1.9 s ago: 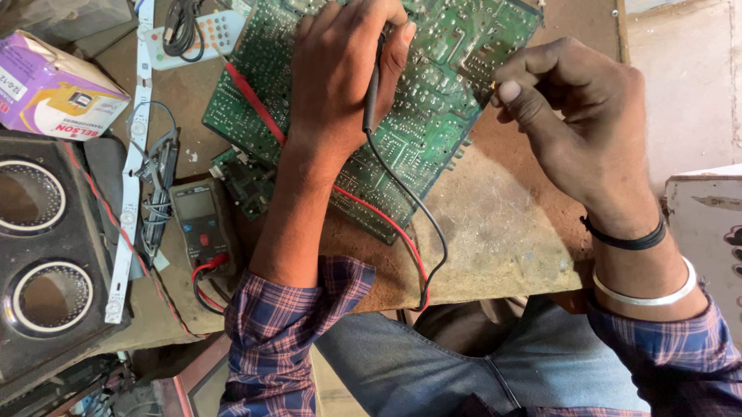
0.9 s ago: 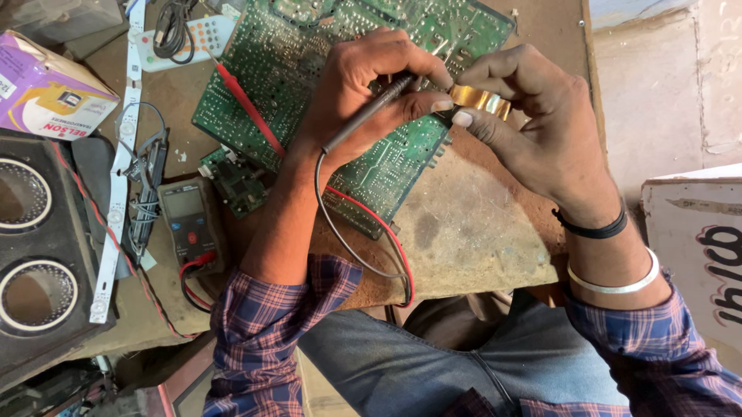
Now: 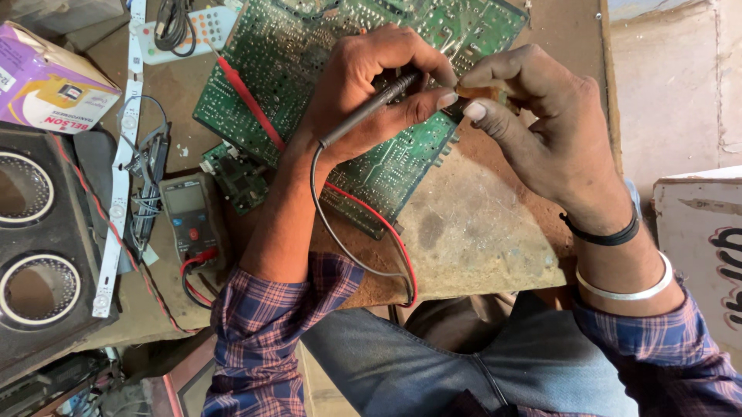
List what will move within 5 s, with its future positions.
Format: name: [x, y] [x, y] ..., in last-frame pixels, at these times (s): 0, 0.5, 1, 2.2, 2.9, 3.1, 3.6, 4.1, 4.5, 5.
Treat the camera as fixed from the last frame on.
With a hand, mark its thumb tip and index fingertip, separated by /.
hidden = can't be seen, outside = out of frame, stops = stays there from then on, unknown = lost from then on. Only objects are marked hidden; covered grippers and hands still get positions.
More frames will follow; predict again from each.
small gold metal blade: [481, 91] [479, 91] [471, 93] [517, 115] [518, 119] [517, 121] [523, 114] [522, 112] [526, 113] [508, 118]
left hand: [453, 100]/[443, 83] [448, 107]/[442, 84] [455, 106]/[444, 91] [444, 84]/[444, 70] stops
right hand: [466, 111]/[478, 86] [464, 113]/[477, 87] [481, 97]/[495, 85] [486, 93]/[486, 93] [484, 100]/[489, 102] [485, 96]/[492, 100] [487, 97]/[495, 100] [484, 95]/[493, 98] [493, 88]/[491, 95] [473, 103]/[477, 91]

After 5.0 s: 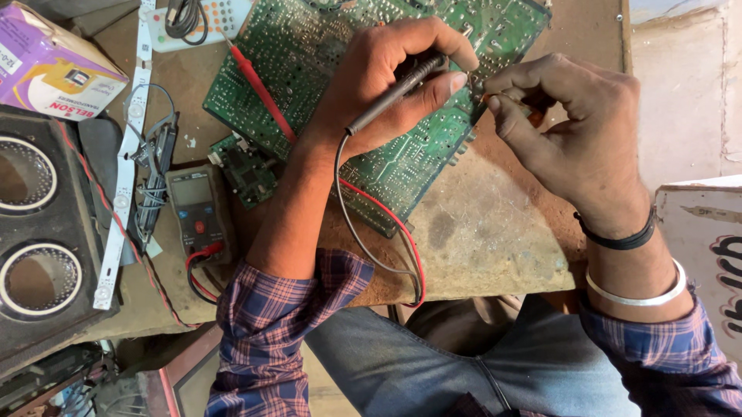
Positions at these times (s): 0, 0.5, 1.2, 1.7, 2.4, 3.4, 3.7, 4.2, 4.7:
black multimeter probe: [395, 94] [392, 101] [386, 105] [359, 95] [365, 93] [380, 98] [382, 98] [383, 95] [378, 88]
small gold metal blade: [531, 115] [530, 104] [528, 107] hidden hidden [516, 109] [520, 107] [520, 104] [540, 84]
left hand: [465, 78]/[464, 60] [430, 138]/[465, 70] [426, 133]/[453, 71] [413, 120]/[447, 57] [415, 115]/[445, 64] [436, 125]/[455, 63] [433, 131]/[459, 68] [429, 130]/[460, 66] [436, 98]/[449, 54]
right hand: [495, 98]/[500, 85] [494, 86]/[499, 81] [493, 93]/[485, 82] [496, 103]/[497, 79] [504, 105]/[506, 84] [477, 97]/[483, 85] [480, 97]/[483, 80] [483, 92]/[486, 75] [508, 67]/[517, 58]

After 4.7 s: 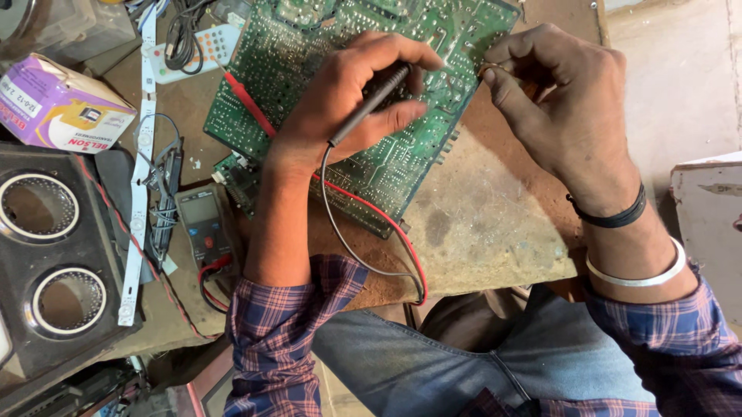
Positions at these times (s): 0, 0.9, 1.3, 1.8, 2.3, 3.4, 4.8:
black multimeter probe: [369, 105] [378, 128] [381, 126] [387, 120] [388, 115] [379, 111] [382, 109]
small gold metal blade: [525, 85] [498, 101] [491, 96] [481, 90] [471, 84] [536, 75] [532, 89]
left hand: [425, 108]/[432, 66] [450, 108]/[449, 89] [451, 104]/[438, 91] [448, 97]/[431, 85] [446, 88]/[429, 79] [440, 83]/[430, 72] [434, 85]/[428, 80]
right hand: [492, 71]/[499, 62] [460, 108]/[472, 88] [461, 111]/[473, 96] [455, 105]/[467, 91] [491, 81]/[488, 67] [504, 62]/[509, 58] [492, 75]/[496, 78]

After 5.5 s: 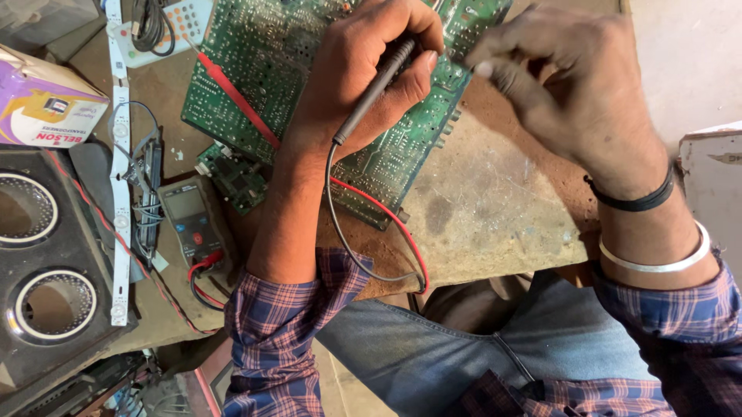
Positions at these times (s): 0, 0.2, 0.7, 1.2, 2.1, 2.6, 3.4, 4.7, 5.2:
small gold metal blade: [532, 70] [530, 72] [526, 78] [532, 70] [540, 62] [528, 74] hidden [522, 79] [519, 90]
right hand: [488, 58]/[487, 58] [488, 67]/[487, 61] [487, 69]/[482, 66] [480, 68]/[477, 63] [490, 49]/[484, 53] [489, 59]/[492, 60] [489, 63]/[488, 70] [480, 65]/[483, 69] [480, 71]/[480, 74]

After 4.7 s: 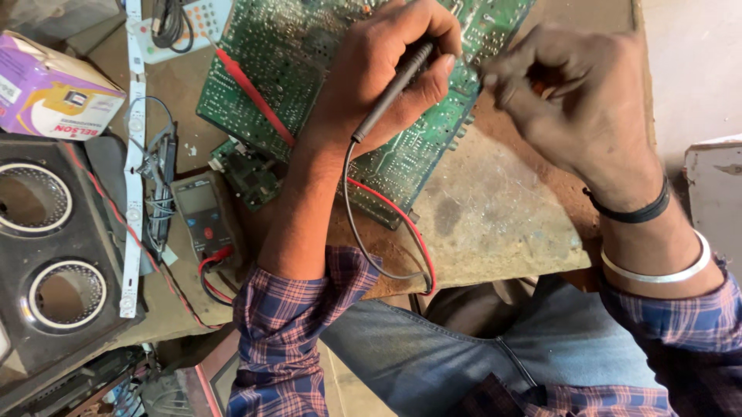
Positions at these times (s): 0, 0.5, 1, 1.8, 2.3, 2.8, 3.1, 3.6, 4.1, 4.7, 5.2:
small gold metal blade: [539, 86] [536, 96] [533, 99] [546, 88] [541, 87] [528, 96] [535, 100] [540, 21] [491, 80] [508, 61] [520, 78]
left hand: [451, 62]/[443, 54] [457, 65]/[446, 54] [457, 62]/[444, 53] [454, 67]/[444, 53] [453, 69]/[442, 57] [449, 64]/[441, 52] [456, 63]/[441, 54] [458, 65]/[448, 51] [480, 116]/[457, 60] [472, 81]/[454, 65] [470, 81]/[448, 66]
right hand: [498, 70]/[501, 74] [499, 76]/[499, 79] [503, 78]/[498, 81] [501, 79]/[497, 82] [495, 79]/[500, 84] [496, 79]/[492, 82] [492, 89]/[494, 90] [544, 21]/[556, 17] [501, 78]/[498, 78] [520, 59]/[521, 55] [502, 71]/[511, 77]

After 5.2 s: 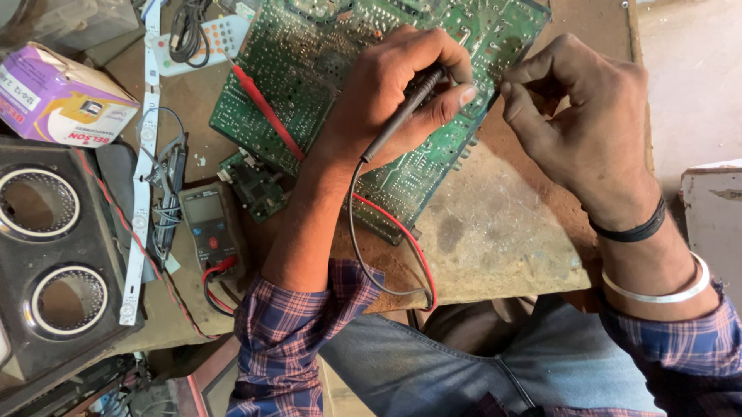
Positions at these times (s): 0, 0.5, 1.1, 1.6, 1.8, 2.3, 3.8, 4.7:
small gold metal blade: [526, 93] [536, 107] [539, 109] [541, 104] [537, 108] [510, 80] [525, 73] [525, 74]
left hand: [477, 94]/[456, 79] [473, 90]/[454, 76] [476, 90]/[457, 76] [478, 88]/[460, 76] [476, 90]/[458, 75] [480, 114]/[465, 74] [484, 103]/[460, 77] [482, 97]/[457, 74]
right hand: [508, 86]/[517, 91] [500, 97]/[510, 99] [499, 100]/[505, 99] [502, 97]/[510, 103] [500, 104]/[503, 110] [507, 87]/[521, 65] [536, 81]/[531, 74] [517, 75]/[524, 73]

